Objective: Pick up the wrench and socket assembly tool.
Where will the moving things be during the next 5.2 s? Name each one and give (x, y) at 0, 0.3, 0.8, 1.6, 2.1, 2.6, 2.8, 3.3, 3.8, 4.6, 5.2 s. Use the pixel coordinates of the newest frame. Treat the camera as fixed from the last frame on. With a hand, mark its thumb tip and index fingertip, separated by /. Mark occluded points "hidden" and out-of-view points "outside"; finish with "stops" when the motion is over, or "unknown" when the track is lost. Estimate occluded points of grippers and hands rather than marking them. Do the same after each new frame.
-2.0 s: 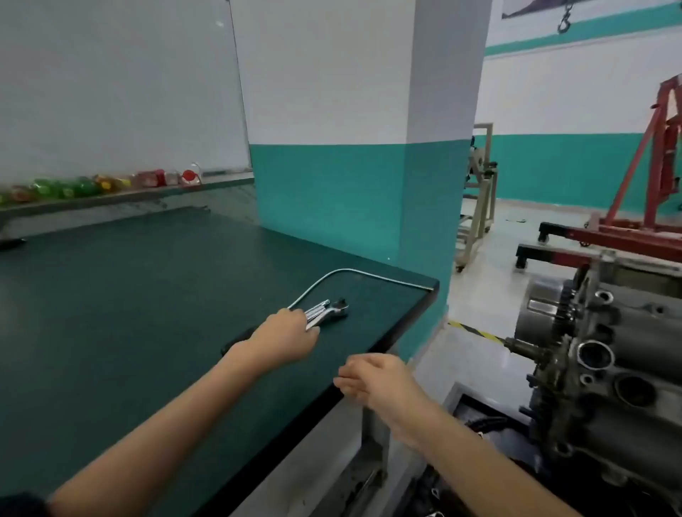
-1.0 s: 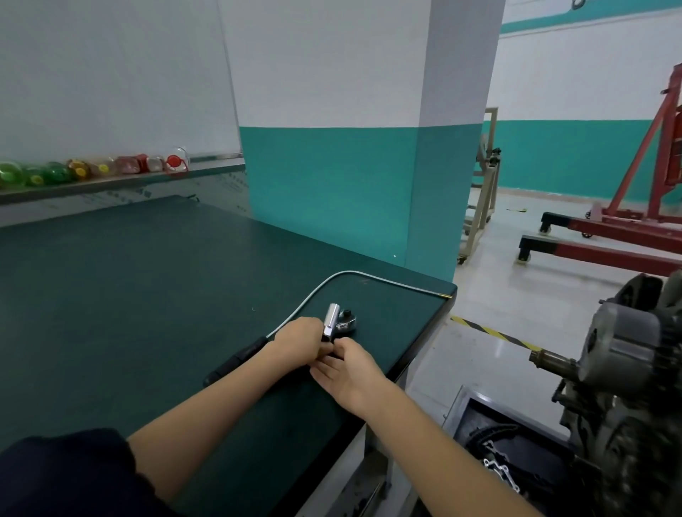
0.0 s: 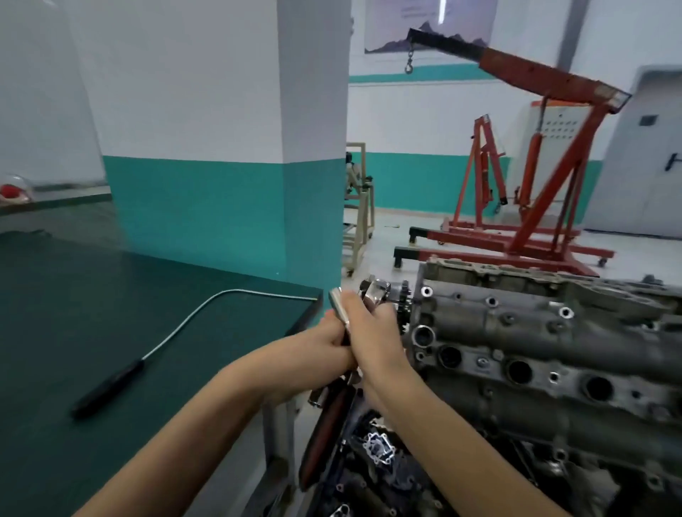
ratchet wrench with red-black handle: (343, 389) (569, 457) (630, 456) outside outside (610, 468) (599, 462) (597, 460) (596, 455) (622, 440) (652, 456)
chrome extension bar: (336, 357) (551, 404) (608, 408) (541, 359) (529, 368) (466, 326) (472, 332) (476, 323) (480, 312) (481, 309) (517, 307)
chrome deep socket: (340, 306) (543, 344) (605, 365) (519, 338) (510, 328) (451, 304) (454, 303) (462, 301) (467, 287) (501, 289) (528, 290)
left hand: (356, 351)/(376, 323) (581, 346)/(614, 375) (632, 388)/(630, 404) (558, 356)/(523, 372) (551, 335)/(536, 359) (480, 274)/(482, 304) (492, 289)/(484, 312) (502, 282)/(505, 310) (509, 268)/(512, 298) (505, 268)/(488, 288) (565, 265)/(598, 308)
right hand: (336, 290)/(340, 305) (549, 323)/(536, 344) (616, 330)/(587, 354) (624, 306)/(597, 349) (646, 308)/(619, 357) (589, 328)/(570, 382) (597, 328)/(567, 381) (615, 338)/(557, 366) (621, 326)/(574, 363) (617, 322)/(547, 319) (634, 306)/(571, 313)

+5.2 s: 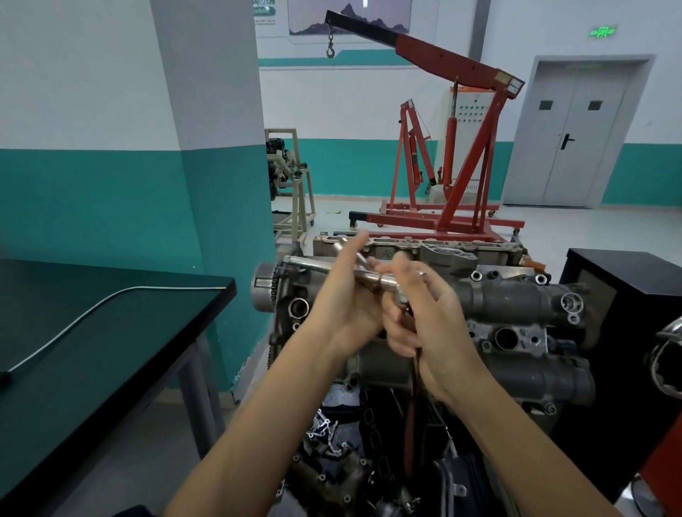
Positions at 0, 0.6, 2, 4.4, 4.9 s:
ratchet wrench with red-black handle: (412, 373) (514, 354) (451, 365) (408, 353) (406, 312)
chrome extension bar: (332, 269) (403, 276) (350, 321) hidden hidden
chrome deep socket: (350, 254) (319, 289) (298, 307) hidden hidden
left hand: (378, 229)/(400, 263) (327, 301)/(322, 302) (301, 283)/(299, 288) unknown
right hand: (397, 257)/(372, 269) (472, 264)/(464, 274) (385, 337)/(394, 346) (285, 323)/(312, 315) (276, 329)/(307, 296)

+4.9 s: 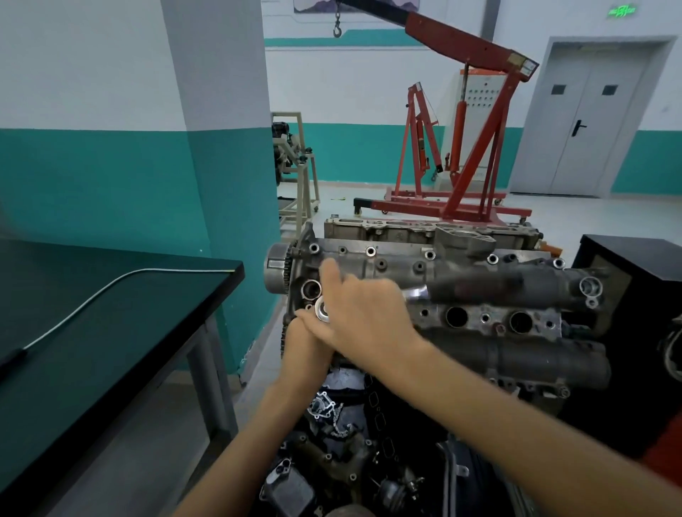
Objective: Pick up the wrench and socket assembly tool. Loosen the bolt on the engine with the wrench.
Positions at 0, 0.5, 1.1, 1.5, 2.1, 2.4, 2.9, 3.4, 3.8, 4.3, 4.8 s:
ratchet wrench with red-black handle: (424, 293) (416, 268) (419, 274) (380, 390) (392, 379) (418, 309) (416, 290) (407, 287) (403, 305) (407, 326) (402, 340)
right hand: (292, 308)/(323, 276) (355, 294)/(314, 251) (413, 280)/(427, 259) (375, 451)/(384, 442) (387, 432)/(405, 421) (419, 319)/(426, 297) (416, 292)/(426, 278) (411, 287)/(412, 277) (399, 304)/(391, 291) (368, 312)/(374, 311) (353, 318)/(365, 322)

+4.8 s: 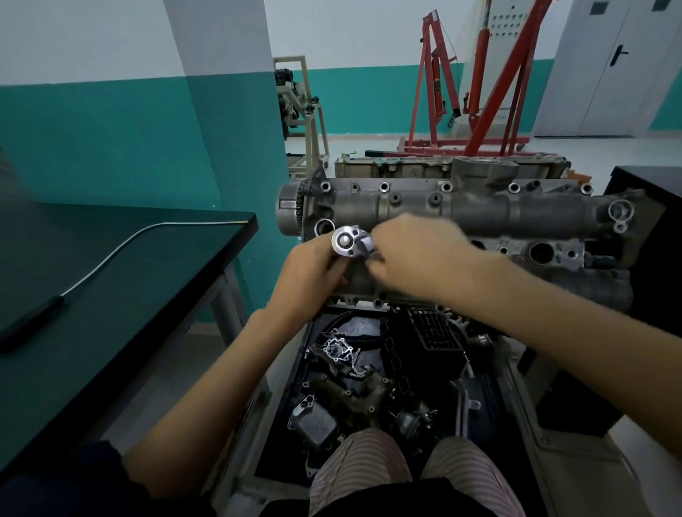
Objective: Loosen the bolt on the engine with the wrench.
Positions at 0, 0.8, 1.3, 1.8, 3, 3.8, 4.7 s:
ratchet wrench with red-black handle: (418, 269) (363, 332) (347, 335) (332, 332) (442, 221) (399, 315) (346, 332)
left hand: (351, 249)/(356, 248) (350, 262)/(355, 248) (344, 255)/(345, 251) (343, 264)/(329, 277) (345, 250)/(340, 260) (343, 252)/(346, 247) (337, 257)/(342, 256)
right hand: (368, 249)/(381, 252) (306, 299)/(319, 301) (311, 303)/(319, 299) (300, 301)/(312, 300) (307, 233)/(376, 252) (314, 228)/(341, 280) (316, 230)/(325, 283)

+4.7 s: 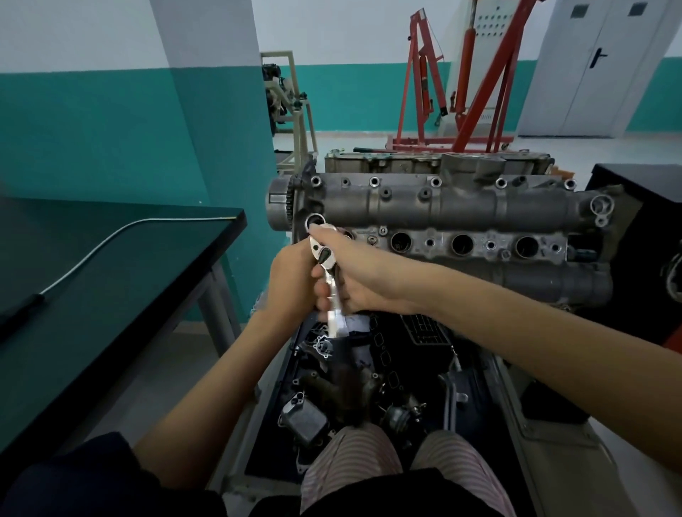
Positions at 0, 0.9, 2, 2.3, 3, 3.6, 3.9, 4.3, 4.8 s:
ratchet wrench with red-black handle: (338, 325) (338, 324) (379, 314) (367, 315) (412, 271) (411, 268) (358, 319) (419, 202) (415, 249)
left hand: (328, 251)/(333, 251) (324, 253)/(330, 265) (333, 251)/(342, 257) (326, 265)/(331, 271) (333, 252)/(351, 252) (343, 249)/(347, 253) (337, 247)/(334, 248) (342, 243)/(341, 261) (343, 246)/(359, 236)
right hand: (307, 223)/(317, 276) (306, 230)/(312, 270) (311, 227)/(319, 266) (314, 225)/(322, 257) (314, 252)/(360, 257) (368, 252)/(346, 197) (328, 336)/(346, 311) (423, 203)/(421, 177) (417, 254)/(410, 252)

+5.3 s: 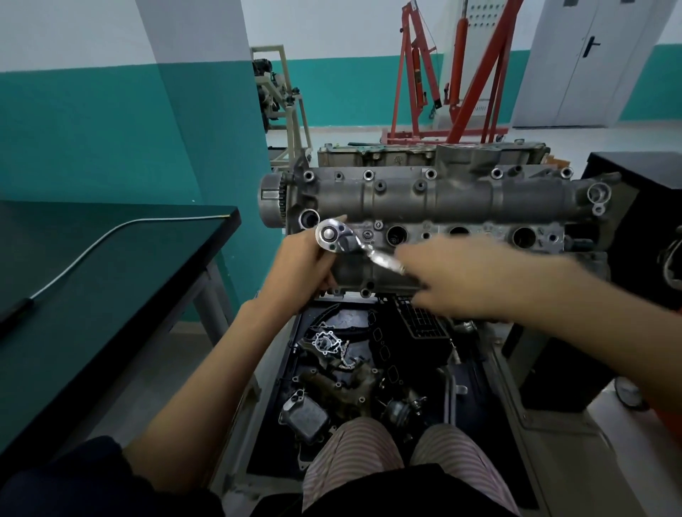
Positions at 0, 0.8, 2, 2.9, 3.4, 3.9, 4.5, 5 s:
ratchet wrench with red-black handle: (405, 272) (404, 259) (309, 320) (386, 312) (409, 268) (426, 254) (405, 279) (414, 257)
left hand: (333, 241)/(352, 225) (335, 239)/(340, 248) (320, 247)/(326, 242) (331, 240)/(342, 231) stops
right hand: (410, 281)/(405, 263) (370, 284)/(381, 258) (306, 210)/(301, 267) (312, 218)/(321, 256) (305, 216)/(344, 257) (321, 218)/(368, 254) (325, 211)/(341, 250) (332, 245)/(378, 244)

